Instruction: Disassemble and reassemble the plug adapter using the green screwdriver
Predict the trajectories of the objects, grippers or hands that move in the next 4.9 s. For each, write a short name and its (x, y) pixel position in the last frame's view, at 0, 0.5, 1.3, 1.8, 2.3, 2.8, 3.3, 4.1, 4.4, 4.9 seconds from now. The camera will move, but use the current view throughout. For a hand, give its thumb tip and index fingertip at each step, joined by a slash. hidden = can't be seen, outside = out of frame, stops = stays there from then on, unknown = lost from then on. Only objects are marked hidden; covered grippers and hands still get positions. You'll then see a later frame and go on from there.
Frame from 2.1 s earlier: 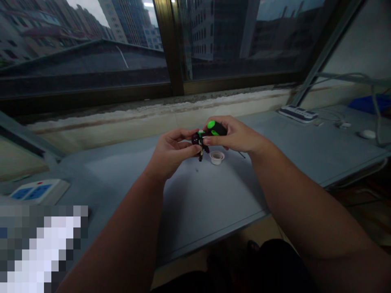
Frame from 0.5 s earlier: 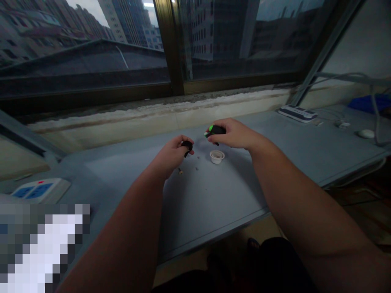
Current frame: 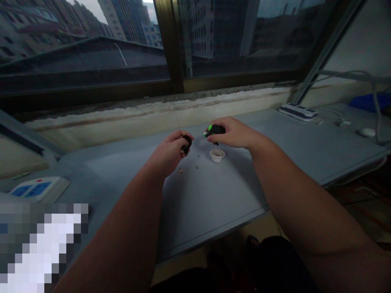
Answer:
green and black screwdriver: (217, 129) (217, 131) (217, 130) (217, 129) (217, 129) (212, 139) (213, 133) (223, 126) (230, 127) (231, 117)
black adapter housing half: hidden hidden hidden hidden hidden hidden (201, 141) (215, 130) (225, 133) (227, 136)
black adapter housing half: (186, 143) (184, 145) (185, 143) (182, 141) (185, 148) (185, 153) (185, 156) (185, 161) stops
small round green circuit board: hidden hidden hidden hidden hidden hidden (197, 143) (196, 161) stops
left hand: (191, 146)/(192, 140) (187, 145)/(191, 140) (188, 146)/(186, 140) (194, 143)/(190, 138) (195, 156)/(195, 151) (195, 157)/(193, 151) (204, 151)/(200, 140) (190, 148)/(189, 143) (186, 151)/(188, 149) (189, 153)/(187, 151)
right hand: (209, 140)/(207, 138) (208, 140)/(208, 139) (208, 139)/(208, 137) (208, 138)/(209, 136) (208, 138)/(209, 137) (210, 149)/(204, 138) (205, 145)/(206, 140) (217, 134)/(220, 131) (225, 136)/(229, 132) (228, 124)/(227, 117)

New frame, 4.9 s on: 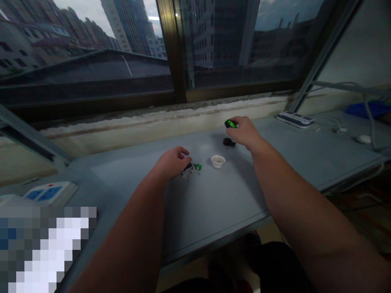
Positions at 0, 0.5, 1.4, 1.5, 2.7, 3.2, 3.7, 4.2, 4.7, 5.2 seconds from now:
green and black screwdriver: (232, 125) (231, 136) (243, 151) stops
black adapter housing half: (229, 142) (229, 142) (227, 137) (227, 137) (226, 138) (225, 136) (224, 139) (217, 142) (216, 141) (214, 137)
black adapter housing half: (187, 167) (187, 167) (188, 166) (187, 167) (181, 158) (179, 153) (178, 153) (185, 152) (187, 152) (179, 155)
left hand: (192, 159)/(190, 157) (193, 159)/(189, 158) (193, 159)/(190, 157) (191, 159)/(189, 158) (183, 153)/(183, 147) (181, 157)/(181, 148) (182, 155)/(182, 147) (187, 152)/(184, 150) (187, 153)/(187, 150) (178, 155)/(175, 154)
right hand: (229, 131)/(228, 124) (229, 142)/(226, 133) (230, 142)/(229, 135) (230, 142)/(229, 136) (227, 135)/(226, 135) (227, 139)/(225, 138) (227, 140)/(220, 140) (227, 136)/(222, 134) (220, 143)/(219, 140) (218, 141)/(216, 139)

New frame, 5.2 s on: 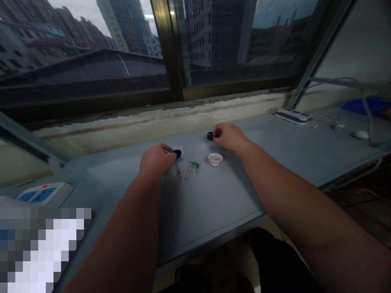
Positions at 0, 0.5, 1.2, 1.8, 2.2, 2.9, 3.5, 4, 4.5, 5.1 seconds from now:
black adapter housing half: (211, 136) (188, 139) (169, 136) (183, 143) (188, 144) (189, 142) (180, 140) (182, 142) (186, 143) (186, 141)
small round green circuit board: (195, 165) (195, 165) (195, 165) (195, 165) (195, 165) (195, 165) (195, 165) (195, 149) (194, 133) (191, 139)
left hand: (176, 154)/(173, 153) (189, 141)/(186, 139) (174, 137)/(168, 131) (186, 140)/(184, 137) (190, 144)/(190, 138) (195, 144)/(193, 139) (184, 141)/(179, 135) (186, 142)/(184, 136) (192, 144)/(189, 138) (195, 144)/(191, 135)
right hand: (215, 140)/(214, 137) (194, 142)/(193, 138) (194, 163)/(192, 164) (196, 142)/(196, 142) (193, 145)/(192, 145) (191, 146)/(199, 138) (200, 156)/(198, 153) (194, 135)/(200, 133) (199, 136)/(196, 128) (193, 143)/(195, 136)

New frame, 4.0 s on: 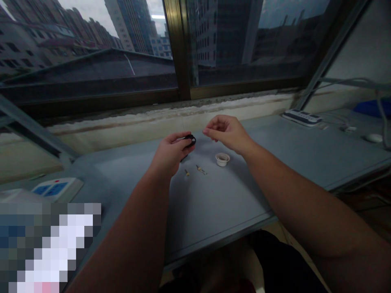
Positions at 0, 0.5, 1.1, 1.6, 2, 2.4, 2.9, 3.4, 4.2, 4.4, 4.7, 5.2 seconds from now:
black adapter housing half: (189, 141) (194, 142) (193, 139) (194, 140) (193, 140) (193, 139) (193, 140) (196, 141) (180, 135) (183, 135) (190, 135) (197, 138)
small round green circuit board: (207, 148) (205, 131) (200, 138) (200, 139) (198, 139) (197, 137) (195, 135) (197, 137) hidden hidden hidden hidden
metal plug prong: (200, 168) (200, 168) (200, 168) (200, 168) (200, 168) (200, 168) (200, 168) (200, 168) (198, 164) (198, 164) (205, 144) (206, 134)
left hand: (193, 141)/(191, 134) (199, 143)/(196, 137) (203, 142)/(198, 133) (204, 142)/(197, 136) (203, 142)/(196, 136) (202, 141)/(193, 136) (200, 136)/(194, 133) (203, 141)/(193, 138) (179, 133)/(177, 130) (181, 134)/(178, 131) (190, 137)/(183, 134) (201, 141)/(198, 134)
right hand: (201, 133)/(208, 132) (207, 134)/(204, 127) (201, 142)/(202, 135) (200, 141)/(202, 138) (199, 141)/(201, 138) (197, 141)/(199, 137) (207, 125)/(207, 127) (205, 138)/(203, 138) (203, 169)/(197, 173) (204, 161)/(199, 165) (205, 144)/(203, 143) (207, 131)/(206, 123)

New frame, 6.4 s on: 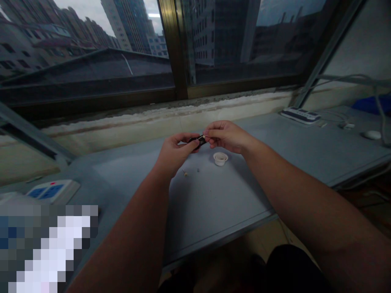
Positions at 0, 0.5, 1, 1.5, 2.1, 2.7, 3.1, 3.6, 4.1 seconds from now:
black adapter housing half: (199, 141) (197, 141) (196, 141) (196, 142) (184, 135) (182, 135) (185, 135) (188, 134) (192, 135)
metal plug prong: (185, 174) (185, 174) (185, 174) (185, 174) (185, 174) (193, 152) (198, 137) (202, 130) (199, 133)
metal plug prong: (202, 136) (200, 138) (198, 138) (198, 138) (189, 129) (184, 130) (190, 129) (190, 129) (198, 128)
left hand: (204, 142)/(200, 137) (199, 140)/(198, 138) (198, 140)/(197, 139) (200, 140)/(198, 138) (186, 134)/(185, 130) (182, 134)/(181, 131) (185, 136)/(185, 131) (189, 137)/(188, 129) (193, 138)/(192, 129)
right hand: (201, 136)/(205, 135) (199, 138)/(202, 137) (199, 139)/(204, 137) (199, 141)/(204, 135) (195, 144)/(200, 138) (188, 175)/(185, 179) (201, 140)/(197, 137) (203, 129)/(204, 128) (199, 131)/(202, 132)

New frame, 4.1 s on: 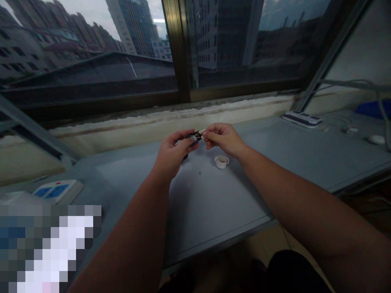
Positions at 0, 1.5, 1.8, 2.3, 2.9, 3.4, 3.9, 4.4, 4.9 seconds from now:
metal plug prong: (200, 131) (200, 136) stops
right hand: (201, 134)/(204, 135) (202, 144)/(206, 141) (203, 146)/(207, 143) (201, 142)/(202, 134) (201, 143)/(199, 135) (201, 143)/(199, 135) (202, 144)/(201, 134) (202, 146)/(200, 135) (200, 143)/(205, 136)

